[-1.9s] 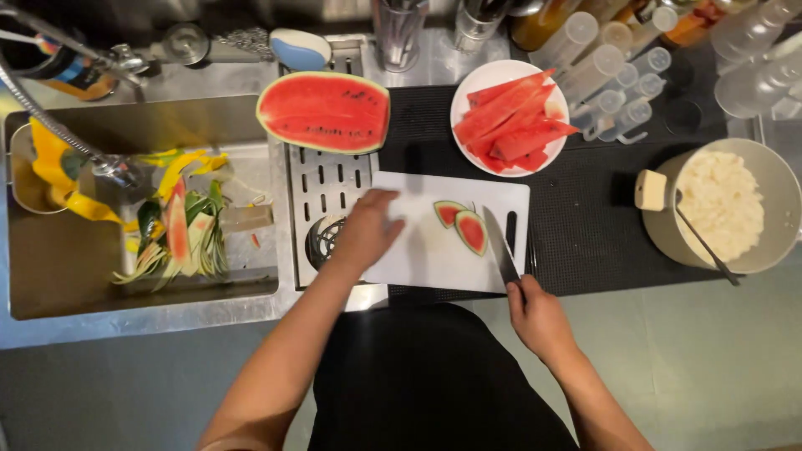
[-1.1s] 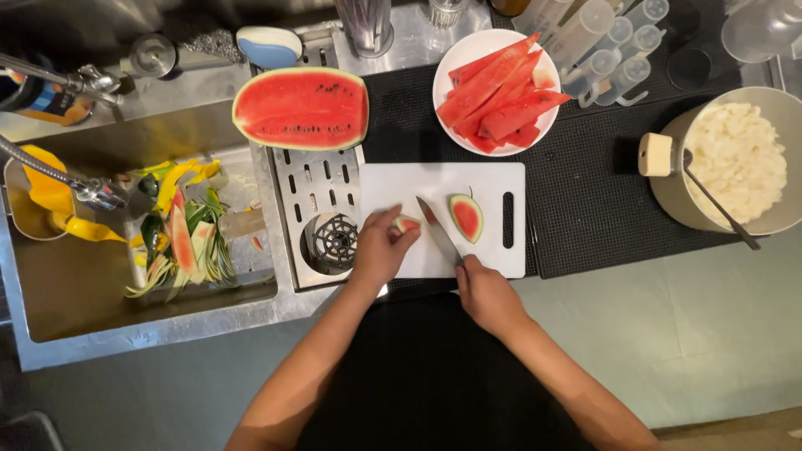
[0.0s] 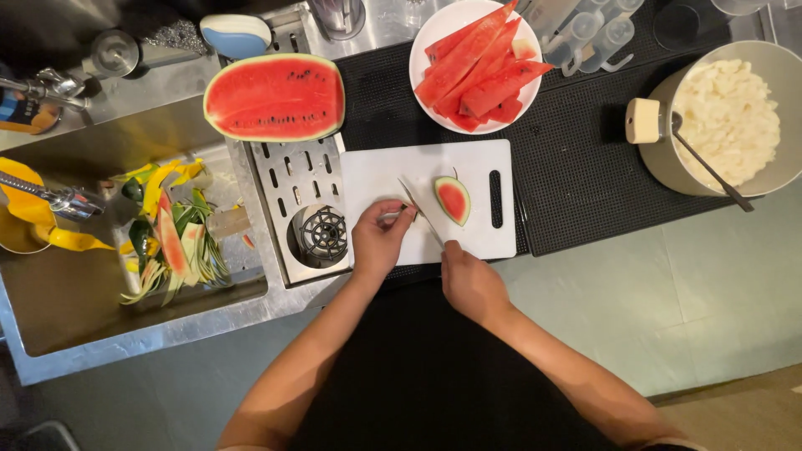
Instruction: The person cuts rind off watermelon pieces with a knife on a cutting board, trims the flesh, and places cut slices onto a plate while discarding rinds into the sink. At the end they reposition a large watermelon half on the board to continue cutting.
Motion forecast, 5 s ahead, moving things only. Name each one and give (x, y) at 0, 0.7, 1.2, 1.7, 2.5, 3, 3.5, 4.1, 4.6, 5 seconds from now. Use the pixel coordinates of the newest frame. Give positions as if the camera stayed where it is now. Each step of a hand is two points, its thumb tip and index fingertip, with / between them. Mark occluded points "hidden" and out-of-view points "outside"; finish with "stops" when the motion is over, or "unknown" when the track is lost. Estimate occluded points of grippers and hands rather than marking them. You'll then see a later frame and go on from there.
kitchen knife with black handle: (431, 225) (437, 239) (474, 245) (518, 229) (506, 229) (491, 221) (498, 219) (474, 216) (448, 214) (439, 209)
small watermelon end slice: (406, 212) (405, 213) hidden hidden hidden (314, 232) (228, 241) (117, 251) stops
small red watermelon flesh bit: hidden hidden (417, 210) (437, 200) hidden hidden hidden hidden hidden hidden
left hand: (413, 210)/(405, 206) (412, 213)/(400, 204) (412, 222)/(413, 200) (430, 221)/(435, 210) (397, 220)/(385, 188) (317, 235)/(300, 232) (402, 211)/(388, 183) (430, 206)/(420, 199) (429, 214)/(419, 208) (426, 212)/(419, 207)
right hand: (445, 258)/(453, 258) (463, 273)/(462, 268) (494, 274)/(503, 268) (527, 268)/(537, 263) (514, 261)/(523, 254) (502, 251)/(511, 248) (503, 253)/(510, 253) (482, 250)/(490, 249) (467, 251)/(470, 246) (458, 249)/(461, 236)

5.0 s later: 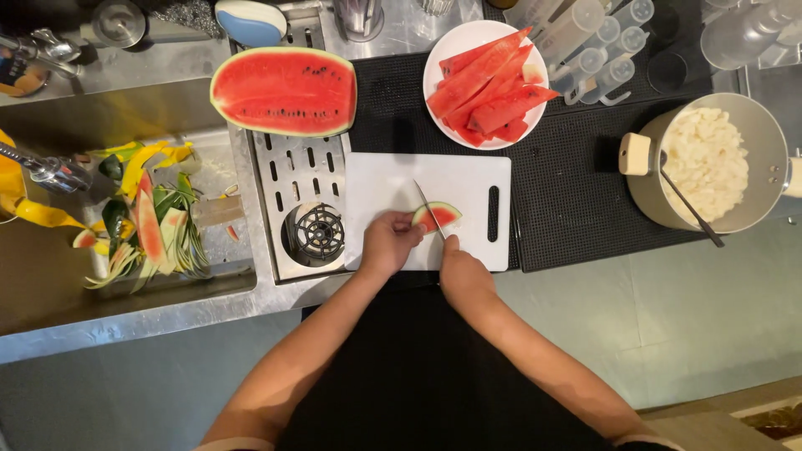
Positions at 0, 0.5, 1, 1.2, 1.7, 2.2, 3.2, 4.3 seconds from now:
kitchen knife with black handle: (436, 223) (434, 216) (432, 212) (425, 222) (424, 219) (454, 242) (517, 245) (520, 253)
half-moon watermelon slice: (436, 217) (438, 218) (451, 215) (451, 215) (451, 215) (451, 215) (451, 215) (460, 221)
small watermelon rind wedge: hidden hidden (410, 223) (414, 221) (417, 214) (350, 208) (215, 248) (215, 248)
small red watermelon flesh bit: hidden hidden hidden hidden hidden (428, 203) (428, 184) hidden
left hand: (423, 225)/(415, 219) (423, 231)/(409, 223) (411, 231)/(404, 215) (415, 220)/(406, 210) (416, 218)/(413, 214) (333, 215)/(339, 207) (435, 191)/(431, 187) (467, 232)/(441, 218)
right hand: (452, 264)/(455, 251) (451, 253)/(452, 244) (441, 248)/(450, 241) (439, 258)/(445, 257) (445, 263)/(446, 253) (475, 277)/(480, 274) (522, 278)/(531, 273) (522, 280)/(532, 275)

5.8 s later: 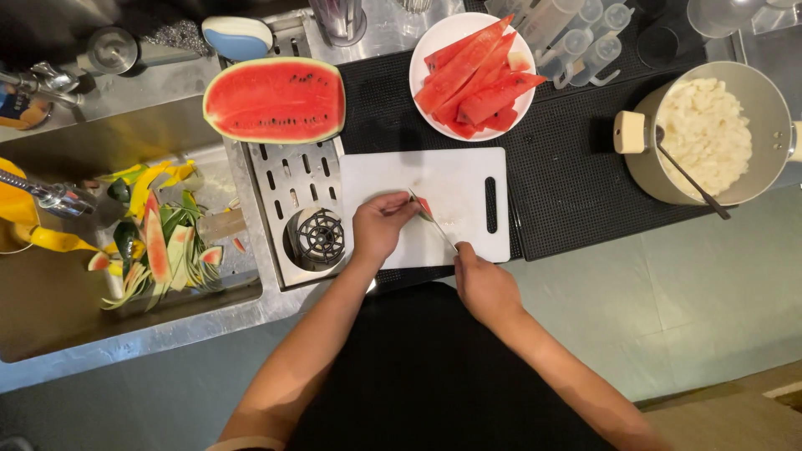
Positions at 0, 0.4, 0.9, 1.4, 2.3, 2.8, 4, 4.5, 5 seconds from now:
kitchen knife with black handle: (441, 232) (440, 223) (464, 246) (480, 233) (509, 247) (452, 218) (504, 236) (492, 207) (521, 204)
large watermelon half: (274, 100) (274, 100) (274, 100) (274, 100) (274, 100) (255, 124) (394, 177) (446, 233) (464, 234)
half-moon watermelon slice: (421, 208) (425, 215) (406, 221) (152, 257) (152, 257) hidden hidden hidden hidden
left hand: (416, 206)/(410, 196) (424, 214)/(416, 206) (396, 220)/(392, 205) (184, 271)/(164, 269) (459, 129)/(448, 87) (235, 133)/(228, 154) (342, 182)/(348, 138) (415, 253)/(422, 201) (443, 258)/(433, 216)
right hand: (457, 261)/(462, 252) (459, 255)/(464, 248) (490, 282)/(494, 274) (495, 263)/(502, 254) (518, 281)/(526, 274) (476, 250)/(479, 220) (456, 178)/(426, 181) (504, 238)/(504, 210) (526, 253)/(535, 237)

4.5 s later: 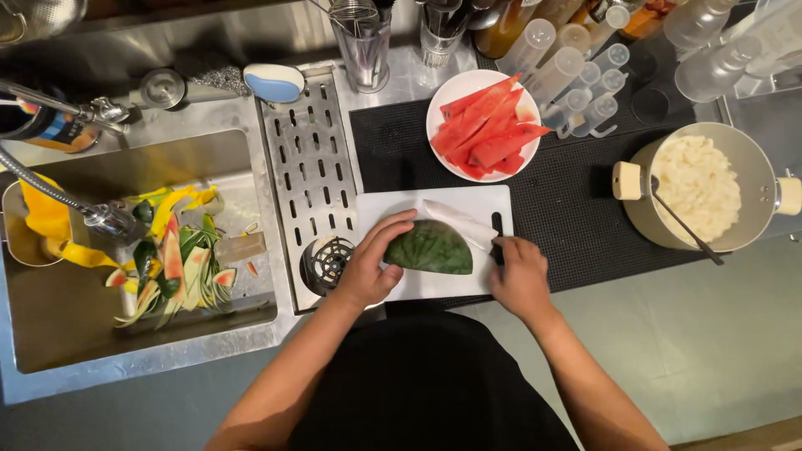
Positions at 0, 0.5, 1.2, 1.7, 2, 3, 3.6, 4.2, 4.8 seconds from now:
kitchen knife with black handle: (477, 234) (504, 232) (475, 267) (467, 266) (464, 264) (440, 250) (426, 224) (513, 315) (511, 241)
large watermelon half: (429, 248) (449, 251) (479, 246) (477, 241) (474, 241) (456, 241) (465, 246) (435, 188) (369, 218)
long watermelon wedge: hidden hidden hidden hidden hidden hidden hidden (449, 187) (407, 173)
left hand: (401, 267)/(410, 222) (428, 274)/(420, 235) (447, 270)/(457, 255) (445, 267)/(459, 250) (443, 269)/(456, 251) (452, 272)/(471, 239) (462, 274)/(476, 247) (431, 136)/(434, 128) (332, 163)/(339, 154)
right hand: (490, 265)/(491, 239) (509, 279)/(518, 264) (474, 339)/(489, 317) (460, 336)/(478, 317) (457, 332)/(474, 317) (440, 295)/(452, 301) (427, 287)/(430, 282) (509, 358)/(520, 355) (517, 277)/(531, 263)

